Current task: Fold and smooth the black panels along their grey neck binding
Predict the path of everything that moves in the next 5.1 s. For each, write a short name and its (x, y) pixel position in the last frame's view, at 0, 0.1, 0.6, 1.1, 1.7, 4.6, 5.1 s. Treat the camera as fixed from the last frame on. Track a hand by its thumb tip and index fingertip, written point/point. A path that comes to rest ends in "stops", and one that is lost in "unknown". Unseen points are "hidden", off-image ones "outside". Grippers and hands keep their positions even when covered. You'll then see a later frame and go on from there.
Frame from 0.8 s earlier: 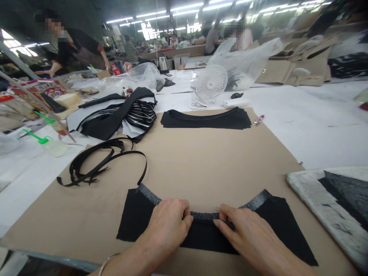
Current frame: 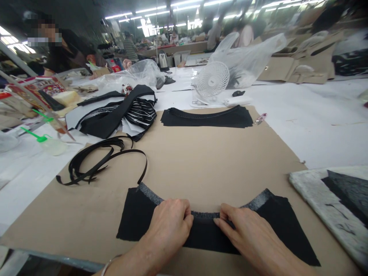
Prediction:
black fabric panel with grey curved neck edge: (207, 234) (207, 234) (206, 234) (205, 233) (211, 234) (222, 227) (213, 227)
narrow black tape strip: (204, 220) (204, 220) (203, 220) (204, 221) (206, 220) (217, 222) (208, 221)
left hand: (188, 214)/(188, 223) (187, 214)/(187, 223) (187, 213)/(187, 221) (186, 213)/(192, 210) (209, 240)/(217, 226) unknown
right hand: (220, 217)/(225, 229) (220, 217)/(224, 229) (220, 217)/(223, 226) (221, 220)/(225, 225) (222, 220)/(227, 218) (271, 203)/(268, 203) unknown

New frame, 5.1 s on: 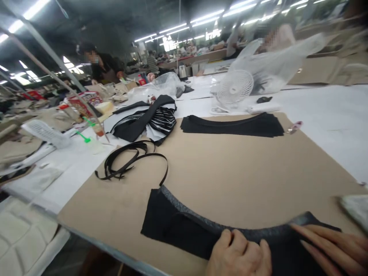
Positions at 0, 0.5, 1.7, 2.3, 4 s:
black fabric panel with grey curved neck edge: (239, 245) (234, 248) (231, 257) (227, 251) (218, 248)
narrow black tape strip: (233, 238) (230, 241) (225, 242) (224, 238) (207, 232)
left hand: (260, 252)/(268, 241) (253, 265)/(254, 245) (187, 213)/(190, 215) (183, 215)/(185, 221) (184, 212)/(183, 219)

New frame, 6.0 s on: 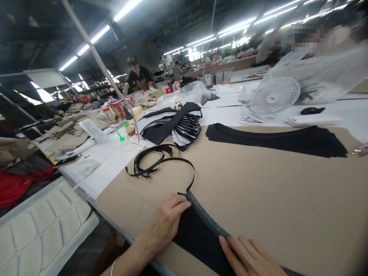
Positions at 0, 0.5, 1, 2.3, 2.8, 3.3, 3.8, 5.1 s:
black fabric panel with grey curved neck edge: (219, 253) (215, 253) (212, 256) (220, 265) (218, 264) (212, 257) (208, 253) (200, 253)
left hand: (182, 206)/(193, 205) (180, 211)/(194, 203) (179, 222)/(193, 210) (184, 209)/(187, 214) (175, 204)/(187, 210) (172, 214)/(182, 211) (171, 215)/(181, 209) (172, 220)/(179, 210)

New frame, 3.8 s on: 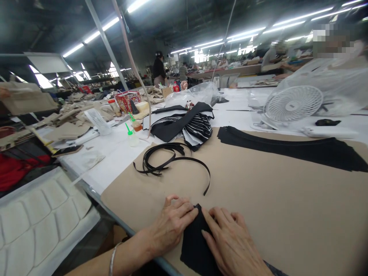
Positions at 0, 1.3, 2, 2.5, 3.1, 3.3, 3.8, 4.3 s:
black fabric panel with grey curved neck edge: (236, 264) (224, 264) (229, 266) outside outside outside outside outside
left hand: (189, 218)/(200, 213) (191, 224)/(198, 214) (183, 215)/(193, 213) (184, 214)/(201, 210) (208, 224)/(220, 234) (211, 225)/(222, 235) (211, 231)/(221, 234) (209, 240)/(225, 234)
right hand: (208, 229)/(201, 215) (197, 235)/(196, 207) (207, 231)/(200, 202) (224, 240)/(219, 235) (228, 240)/(223, 239) (231, 244)/(223, 240) (234, 244)/(225, 248) (244, 254)/(228, 253)

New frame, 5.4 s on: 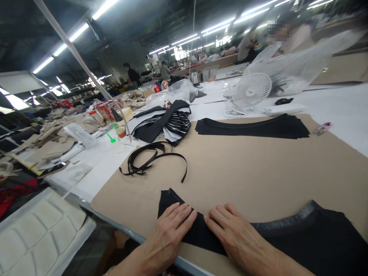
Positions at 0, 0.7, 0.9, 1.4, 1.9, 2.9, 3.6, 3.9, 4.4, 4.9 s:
black fabric panel with grey curved neck edge: (239, 242) (248, 247) (249, 248) (249, 250) (251, 251) (253, 253) (269, 259) (272, 259) (278, 263) (280, 263)
left hand: (181, 227)/(199, 213) (213, 226)/(225, 227) (212, 229)/(223, 228) (215, 230)/(229, 233) (222, 231)/(236, 229) (220, 249)/(241, 232) (253, 247)/(267, 237) (252, 252)/(274, 237) (253, 249)/(279, 242) (264, 256)/(291, 248)
right hand: (216, 228)/(205, 226) (237, 234)/(235, 228) (242, 235)/(239, 231) (243, 239)/(241, 234) (252, 235)/(246, 242) (267, 247)/(257, 248) (291, 250)/(289, 255) (303, 253)/(299, 257) (321, 262)/(322, 263) (341, 262)/(340, 267)

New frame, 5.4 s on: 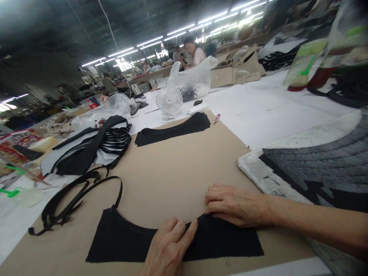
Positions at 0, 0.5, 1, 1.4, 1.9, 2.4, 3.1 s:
left hand: (181, 237)/(196, 220) (189, 235)/(201, 216) (193, 232)/(208, 212) (201, 227)/(212, 220) (203, 228)/(214, 208) (205, 226)/(215, 206) (211, 220)/(220, 204)
right hand: (216, 214)/(212, 220) (219, 209)/(217, 216) (220, 211)/(217, 214) (222, 204)/(222, 207) (223, 205)/(220, 207) (226, 202)/(220, 205) (229, 199)/(224, 203)

